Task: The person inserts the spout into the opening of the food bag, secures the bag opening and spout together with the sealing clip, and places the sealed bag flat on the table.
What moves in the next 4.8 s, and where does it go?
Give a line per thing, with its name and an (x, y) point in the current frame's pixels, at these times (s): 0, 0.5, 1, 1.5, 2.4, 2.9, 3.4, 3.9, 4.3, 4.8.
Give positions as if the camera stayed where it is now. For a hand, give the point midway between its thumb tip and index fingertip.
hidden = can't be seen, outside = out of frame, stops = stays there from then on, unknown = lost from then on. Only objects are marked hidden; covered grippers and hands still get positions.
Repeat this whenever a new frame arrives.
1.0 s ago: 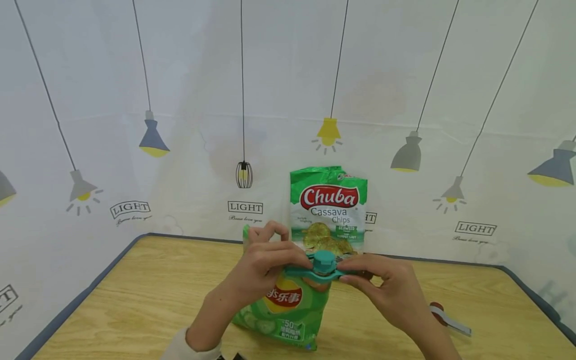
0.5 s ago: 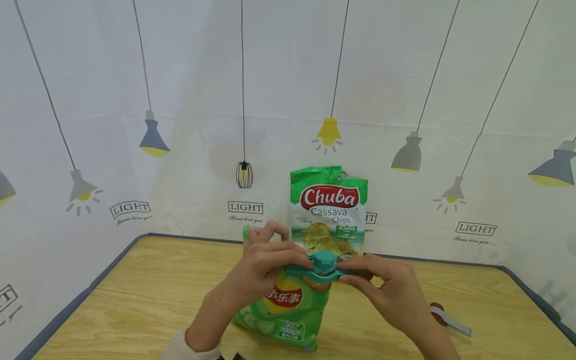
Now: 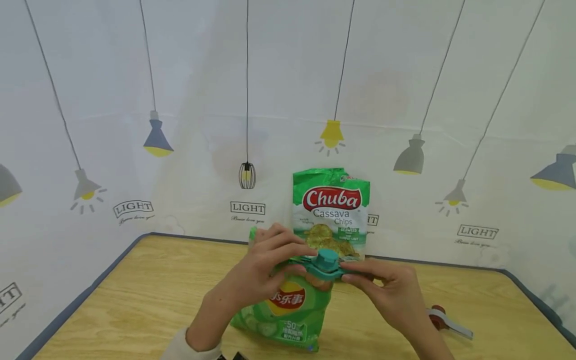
teal sealing clip with spout: (325, 267) (324, 265) (322, 264) (322, 268) (317, 267) stops
left hand: (311, 258) (311, 255) (310, 245) (309, 256) (303, 257) (301, 255) (301, 257) (302, 258) (300, 258) (302, 251)
right hand: (342, 269) (342, 269) (338, 268) (335, 270) (328, 271) (328, 271) (326, 276) stops

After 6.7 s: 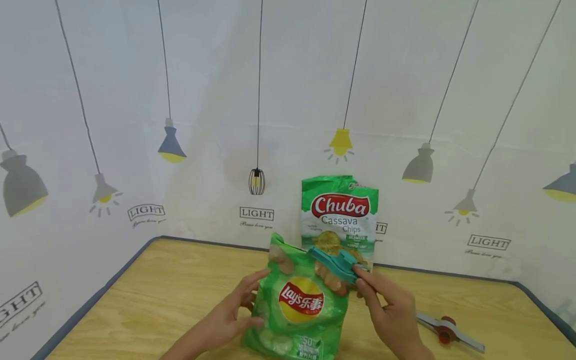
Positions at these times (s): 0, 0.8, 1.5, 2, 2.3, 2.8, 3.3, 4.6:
green Lay's chip bag: (300, 305) (292, 305) (273, 296) (250, 282) (236, 277) (233, 281) (231, 282) (224, 286)
teal sealing clip with spout: (338, 265) (330, 265) (307, 254) (282, 238) (269, 233) (271, 242) (267, 248) (262, 252)
left hand: (269, 286) (268, 308) (250, 294) (228, 278) (215, 271) (207, 265) (206, 267) (194, 267)
right hand: (353, 270) (333, 311) (294, 316) (270, 301) (257, 293) (249, 289) (252, 289) (262, 296)

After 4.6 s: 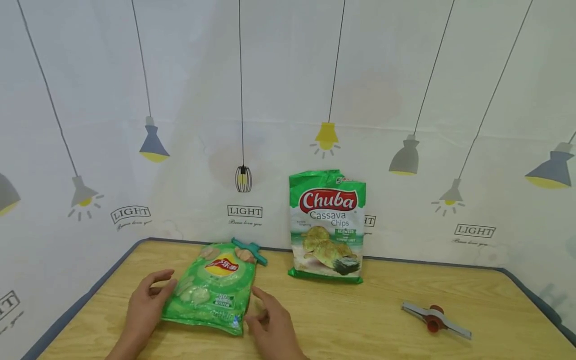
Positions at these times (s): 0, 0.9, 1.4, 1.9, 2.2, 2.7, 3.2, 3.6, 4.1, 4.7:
gray sealing clip: (436, 318) (436, 318) (436, 318) (438, 316) (437, 318) (436, 317) (419, 317) (384, 322) (356, 329) (345, 318)
dark red spout: (435, 319) (435, 319) (435, 319) (435, 317) (435, 318) (435, 316) (422, 312) (388, 316) (361, 322) (348, 310)
left hand: (182, 268) (277, 284) (305, 308) (304, 306) (303, 305) (303, 306) (305, 306) (315, 304) (328, 310) (322, 303)
right hand: (252, 294) (359, 318) (457, 314) (452, 314) (450, 315) (447, 318) (432, 311) (395, 314) (374, 321) (361, 312)

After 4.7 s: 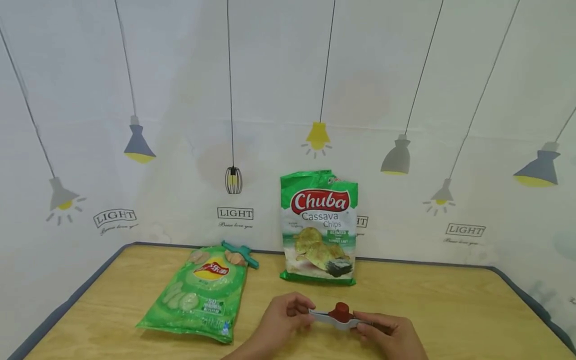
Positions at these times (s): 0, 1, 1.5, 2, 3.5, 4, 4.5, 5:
gray sealing clip: (338, 321) (335, 328) (334, 328) (333, 329) (332, 326) (332, 324) (332, 328) (331, 332)
dark red spout: (341, 313) (337, 320) (337, 320) (336, 320) (336, 317) (335, 316) (333, 319) (330, 321)
right hand: (354, 314) (352, 320) (351, 323) (350, 324) (349, 325) (350, 324) (349, 327) (347, 329)

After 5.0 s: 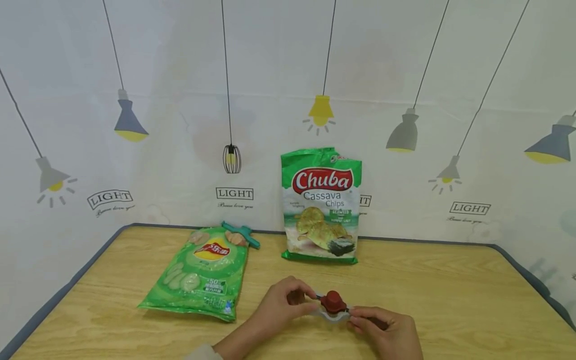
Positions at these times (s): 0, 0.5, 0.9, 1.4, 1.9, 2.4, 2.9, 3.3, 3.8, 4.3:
gray sealing clip: (334, 312) (333, 314) (328, 320) (329, 323) (330, 320) (332, 316) (341, 313) (365, 309) (392, 298) (406, 292)
dark red spout: (333, 302) (331, 309) (324, 315) (323, 316) (323, 312) (321, 311) (311, 303) (308, 302) (309, 310) (310, 316)
left hand: (315, 293) (323, 297) (328, 302) (327, 308) (323, 302) (322, 300) (314, 286) (311, 283) (313, 289) (315, 292)
right hand: (349, 309) (348, 311) (339, 314) (339, 317) (340, 314) (344, 312) (356, 309) (381, 306) (402, 300) (414, 295)

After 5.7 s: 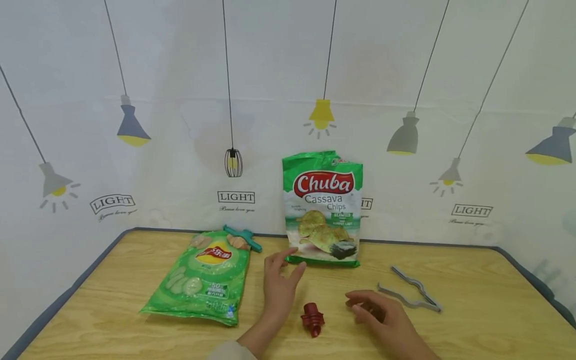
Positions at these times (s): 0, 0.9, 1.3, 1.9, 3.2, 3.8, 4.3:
Chuba cassava chips bag: (322, 209) (322, 208) (318, 210) (317, 211) (315, 218) (312, 231) (310, 250)
dark red spout: (312, 319) (308, 321) (308, 323) (310, 325) (324, 296) (347, 272) (381, 241)
left hand: (302, 252) (306, 241) (306, 240) (309, 244) (307, 253) (304, 272) (295, 289)
right hand: (348, 293) (306, 301) (308, 305) (311, 307) (323, 285) (345, 262) (380, 234)

